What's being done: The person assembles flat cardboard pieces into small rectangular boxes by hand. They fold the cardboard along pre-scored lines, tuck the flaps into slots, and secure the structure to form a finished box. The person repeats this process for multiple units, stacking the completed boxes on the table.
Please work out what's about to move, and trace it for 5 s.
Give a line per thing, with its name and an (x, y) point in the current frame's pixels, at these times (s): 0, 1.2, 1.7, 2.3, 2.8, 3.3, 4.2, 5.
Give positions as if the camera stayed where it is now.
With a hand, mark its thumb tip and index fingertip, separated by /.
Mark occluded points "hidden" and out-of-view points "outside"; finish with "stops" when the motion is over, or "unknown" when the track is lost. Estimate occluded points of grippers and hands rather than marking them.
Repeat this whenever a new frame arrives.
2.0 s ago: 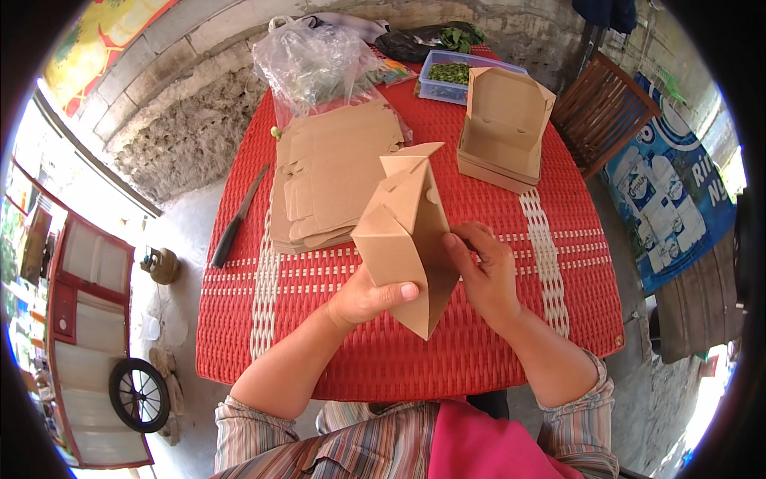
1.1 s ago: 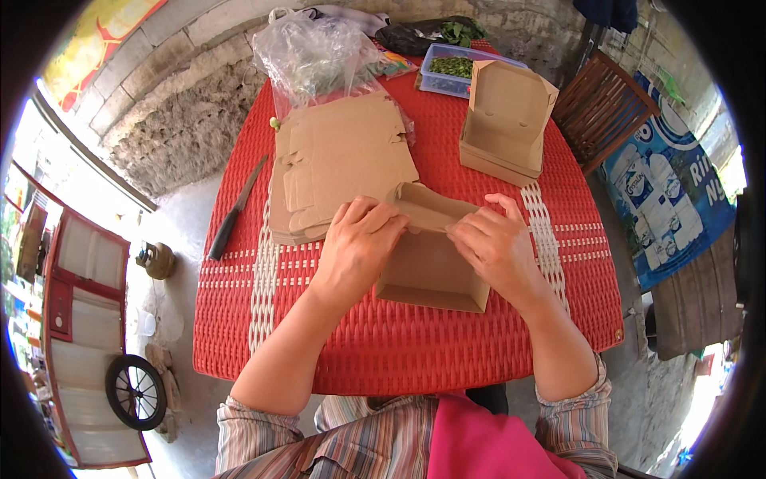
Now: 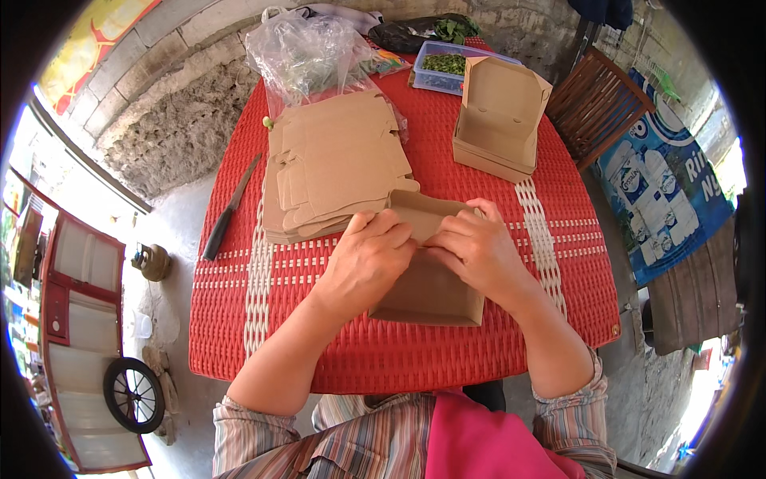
brown cardboard box with hinged lid: (429, 259) (423, 264) (423, 228) (435, 236) (437, 238) (436, 239) (436, 242) (435, 252)
stack of nested open cardboard boxes: (500, 119) (500, 119) (500, 119) (500, 119) (497, 118) (473, 101) (449, 103) (452, 99)
left hand: (401, 257)/(404, 250) (402, 241)/(402, 231) (373, 198)/(369, 181) (388, 229)/(390, 188) (392, 224)/(387, 185) (394, 225)/(389, 191) (394, 228)/(389, 193) (380, 203)/(383, 184)
right hand: (434, 253)/(438, 245) (459, 241)/(470, 239) (461, 218)/(472, 207) (481, 188)/(474, 173) (517, 172)/(534, 155) (485, 152)/(500, 125) (483, 155)/(481, 145) (489, 185)/(469, 180)

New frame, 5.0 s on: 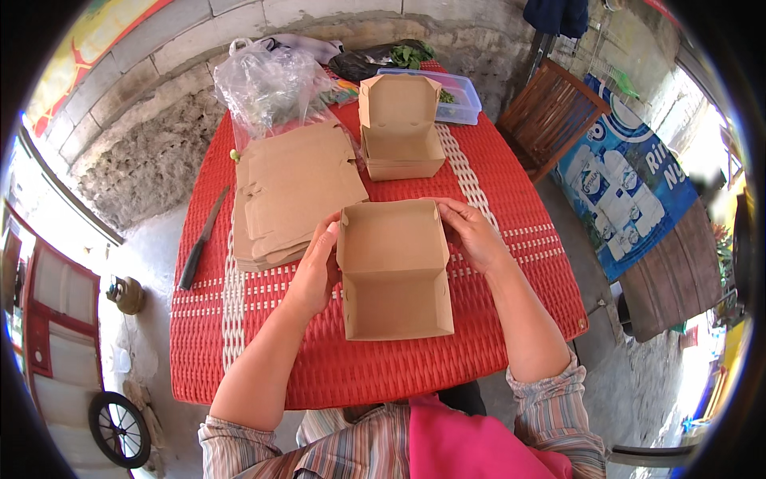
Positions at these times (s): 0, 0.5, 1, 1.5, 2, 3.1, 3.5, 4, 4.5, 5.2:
brown cardboard box with hinged lid: (394, 271) (386, 291) (371, 295) (392, 290) (395, 293) (389, 296) (384, 303) (381, 305) (382, 311) (398, 285)
left hand: (339, 229)/(341, 211) (320, 240)/(319, 231) (330, 236)/(345, 222) (341, 237)/(352, 223) (326, 237)/(354, 236) (346, 238)/(353, 243) (337, 242)/(335, 271) (336, 237)/(335, 261) (336, 236)/(328, 272) (358, 238)/(368, 259)
right hand: (440, 204)/(421, 201) (426, 218)/(404, 216) (419, 236)/(403, 228) (418, 219)/(414, 225) (422, 215)/(423, 219) (418, 226)/(421, 229) (412, 234)/(414, 238) (410, 239)/(412, 243) (411, 238)/(412, 247) (438, 205)/(434, 226)

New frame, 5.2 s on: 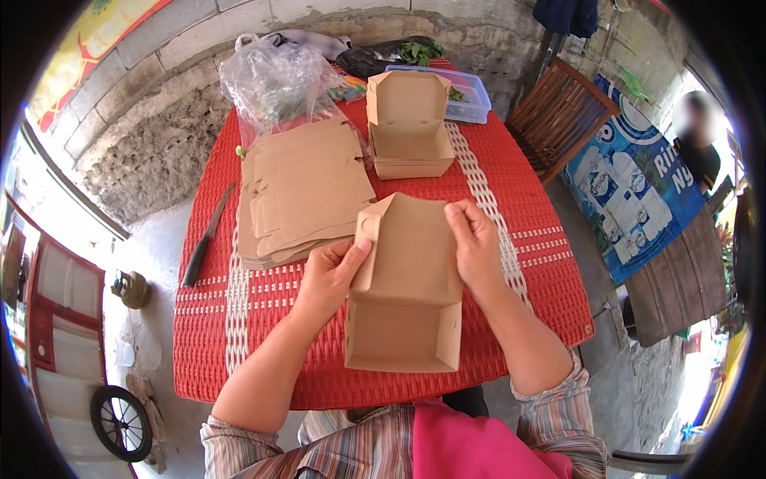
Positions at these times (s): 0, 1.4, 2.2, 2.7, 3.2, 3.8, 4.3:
brown cardboard box with hinged lid: (405, 286) (400, 275) (501, 168) (499, 176) (490, 180) stops
flat die-cut cardboard sheet: (306, 187) (306, 187) (306, 187) (306, 187) (308, 186) (304, 174) (344, 246)
left hand: (365, 238)/(375, 259) (361, 241)/(367, 257) (328, 227)/(316, 204) (333, 243)/(320, 212) (330, 235)/(322, 210) (308, 216)/(307, 206) (370, 317)/(375, 301)
right hand: (448, 206)/(443, 227) (468, 200)/(460, 192) (535, 181)/(536, 169) (524, 187)/(531, 174) (522, 187)/(525, 173) (544, 178)/(548, 168) (420, 307)/(405, 285)

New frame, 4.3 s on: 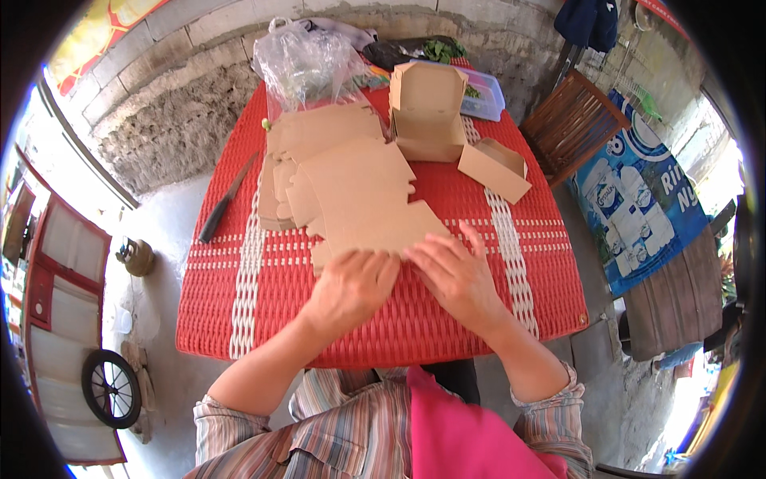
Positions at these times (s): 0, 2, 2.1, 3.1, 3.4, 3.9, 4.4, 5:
flat die-cut cardboard sheet: (363, 206) (389, 266) (389, 267) (404, 318) (406, 315) (406, 289) stops
left hand: (379, 279)/(385, 265) (347, 371)/(355, 345) (344, 371)/(352, 345) (343, 399)/(352, 388) (345, 367)/(355, 340) (365, 320)/(331, 275) (380, 355)/(394, 327) (381, 371)/(389, 336)
right hand: (426, 274)/(414, 251) (420, 362)/(411, 345) (423, 361)/(414, 344) (459, 367)/(444, 344) (459, 357)/(450, 341) (451, 317)/(475, 278) (422, 353)/(409, 331) (416, 361)/(413, 340)

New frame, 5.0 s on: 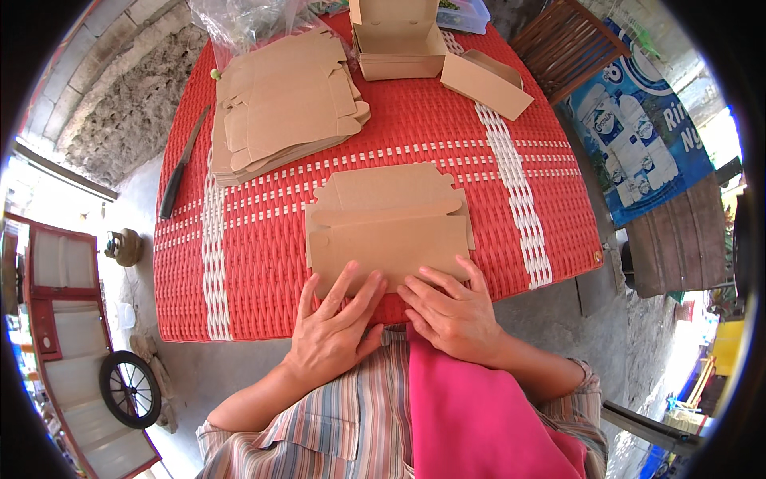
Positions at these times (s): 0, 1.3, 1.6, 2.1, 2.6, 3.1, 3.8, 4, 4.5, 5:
flat die-cut cardboard sheet: (388, 230) (391, 289) (393, 293) (393, 298) (393, 295) (387, 230) stops
left hand: (374, 328)/(378, 287) (335, 357)/(336, 347) (334, 346)/(362, 327) (333, 345)/(365, 336) (337, 343)/(354, 322) (350, 285)/(295, 235) (360, 294)/(360, 275) (367, 321)/(369, 288) (350, 322)/(351, 290) (321, 304)/(308, 273)
right hand: (412, 314)/(405, 289) (459, 309)/(444, 287) (455, 315)/(436, 300) (455, 317)/(436, 302) (454, 320)/(440, 301) (439, 269)/(466, 232) (405, 305)/(395, 278) (395, 319)/(386, 288) (419, 302)/(409, 283) (461, 282)/(472, 247)

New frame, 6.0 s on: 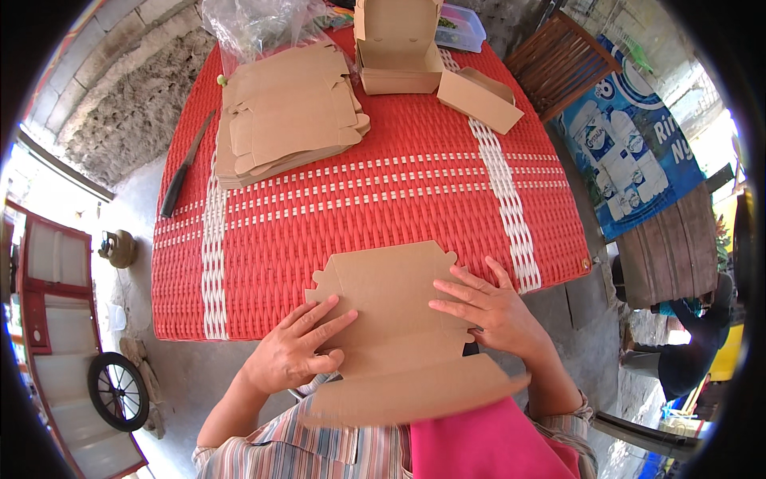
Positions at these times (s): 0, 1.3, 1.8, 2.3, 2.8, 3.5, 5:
flat die-cut cardboard sheet: (395, 329) (377, 213) (375, 212) (376, 213) (386, 224) (337, 229) (338, 245)
left hand: (331, 359)/(334, 350) (347, 272)/(333, 229) (387, 322)/(376, 277) (333, 326)/(331, 291) (309, 319)/(304, 280) (371, 319)/(372, 272) (352, 291)/(366, 273)
right hand: (463, 329)/(433, 306) (440, 257)/(456, 199) (397, 309)/(390, 280) (445, 286)/(443, 271) (462, 251)/(470, 247) (395, 306)/(389, 262) (422, 286)/(420, 266)

